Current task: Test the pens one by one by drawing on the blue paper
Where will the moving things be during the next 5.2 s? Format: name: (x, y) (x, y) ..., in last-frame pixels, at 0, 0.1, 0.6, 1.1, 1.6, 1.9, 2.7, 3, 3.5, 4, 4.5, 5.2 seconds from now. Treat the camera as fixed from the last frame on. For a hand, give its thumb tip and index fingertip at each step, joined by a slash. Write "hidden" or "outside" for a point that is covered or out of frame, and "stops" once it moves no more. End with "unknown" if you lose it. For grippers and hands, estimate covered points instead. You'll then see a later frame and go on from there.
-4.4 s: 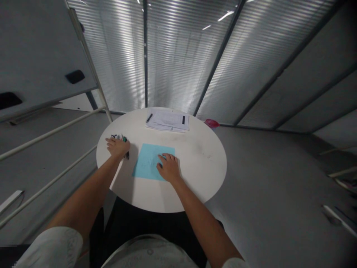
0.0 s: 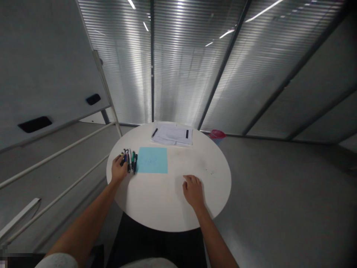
left hand: (126, 161)/(125, 155) (126, 160)/(125, 156) (125, 162)/(124, 156) (134, 166)/(134, 160) (155, 185)/(159, 175) (155, 185)/(159, 176) (154, 185)/(158, 176) (154, 184)/(158, 176) (154, 184)/(158, 176) (153, 184)/(158, 176) (152, 183)/(157, 177) (157, 179)/(160, 171)
right hand: (187, 183)/(184, 177) (187, 183)/(184, 177) (186, 182)/(184, 177) (182, 176)/(181, 170) (179, 179)/(177, 172) stops

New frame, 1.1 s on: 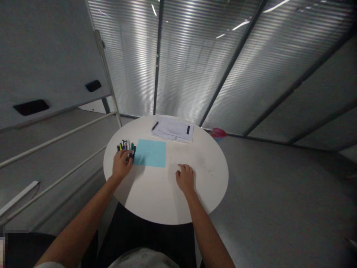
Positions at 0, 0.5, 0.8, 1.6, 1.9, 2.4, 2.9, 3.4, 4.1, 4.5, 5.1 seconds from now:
blue paper sheet: (151, 153) (151, 153) (151, 153) (151, 153) (151, 153) (151, 153) (151, 153) (151, 153) (157, 155) (165, 155) (163, 157)
left hand: (132, 158)/(133, 152) (152, 177)/(157, 168) (152, 177)/(156, 169) (151, 177)/(155, 170) (151, 177)/(155, 169) (151, 177)/(155, 169) (150, 177)/(155, 169) (149, 176)/(155, 170) (155, 172)/(158, 165) (163, 171)/(166, 165) (144, 158)/(140, 154)

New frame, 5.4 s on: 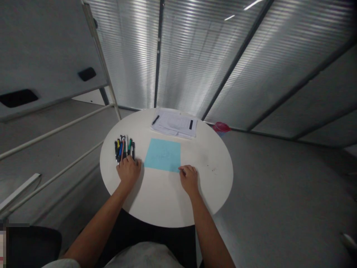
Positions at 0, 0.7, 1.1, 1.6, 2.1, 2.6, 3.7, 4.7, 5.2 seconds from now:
black pen barrel: (133, 152) (165, 161) (167, 163) (169, 160) (166, 157) stops
left hand: (138, 160)/(132, 160) (154, 163)/(155, 162) (157, 162)/(158, 162) (159, 155)/(158, 157) (155, 156)/(153, 157) stops
right hand: (182, 171)/(179, 170) (187, 159)/(181, 158) (180, 162)/(178, 163) (181, 160)/(179, 162) (180, 157)/(178, 159) (180, 160)/(179, 162) (179, 162)/(179, 161) stops

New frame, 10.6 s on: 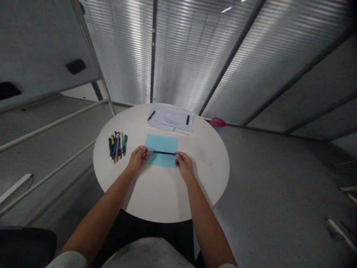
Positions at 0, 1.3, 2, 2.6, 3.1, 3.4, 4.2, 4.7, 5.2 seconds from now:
black pen barrel: (165, 153) (172, 152) (178, 152) (183, 154) (176, 152) (167, 154) stops
thin pen ink refill: hidden (156, 151) (159, 151) (160, 156) (161, 173) (161, 173) (157, 165) (164, 157) (164, 157)
left hand: (146, 148)/(146, 149) (150, 152)/(151, 151) (150, 152)/(152, 150) (150, 152)/(152, 151) (157, 159)/(159, 158) (158, 163)/(161, 161) (147, 152)/(149, 150) (152, 154)/(151, 152) (160, 162)/(160, 162)
right hand: (177, 155)/(176, 154) (184, 154)/(183, 153) (191, 154)/(190, 152) (197, 154)/(196, 151) (188, 154)/(186, 153) (173, 162)/(169, 161) (164, 166)/(165, 167) (168, 162)/(167, 163) (162, 164)/(161, 162)

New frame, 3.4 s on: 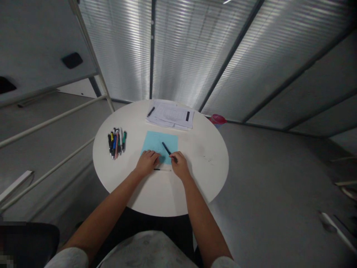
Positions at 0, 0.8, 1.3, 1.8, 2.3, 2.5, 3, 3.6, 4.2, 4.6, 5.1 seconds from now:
thin pen ink refill: (162, 170) (157, 161) (164, 153) stops
left hand: (158, 159)/(160, 157) (147, 148)/(149, 147) (152, 151)/(150, 149) (159, 158)/(160, 158) (157, 155)/(157, 157) (154, 152)/(154, 152) (154, 155)/(156, 152) (145, 149)/(147, 145) (142, 151)/(143, 146) stops
right hand: (173, 158)/(169, 157) (164, 162)/(165, 163) (168, 159)/(167, 159) (161, 160)/(161, 158) (162, 160)/(162, 160) (164, 158)/(164, 159) (164, 158)/(165, 158) (175, 152)/(171, 154) (186, 150)/(181, 153) (177, 156)/(176, 152) (169, 159)/(167, 156)

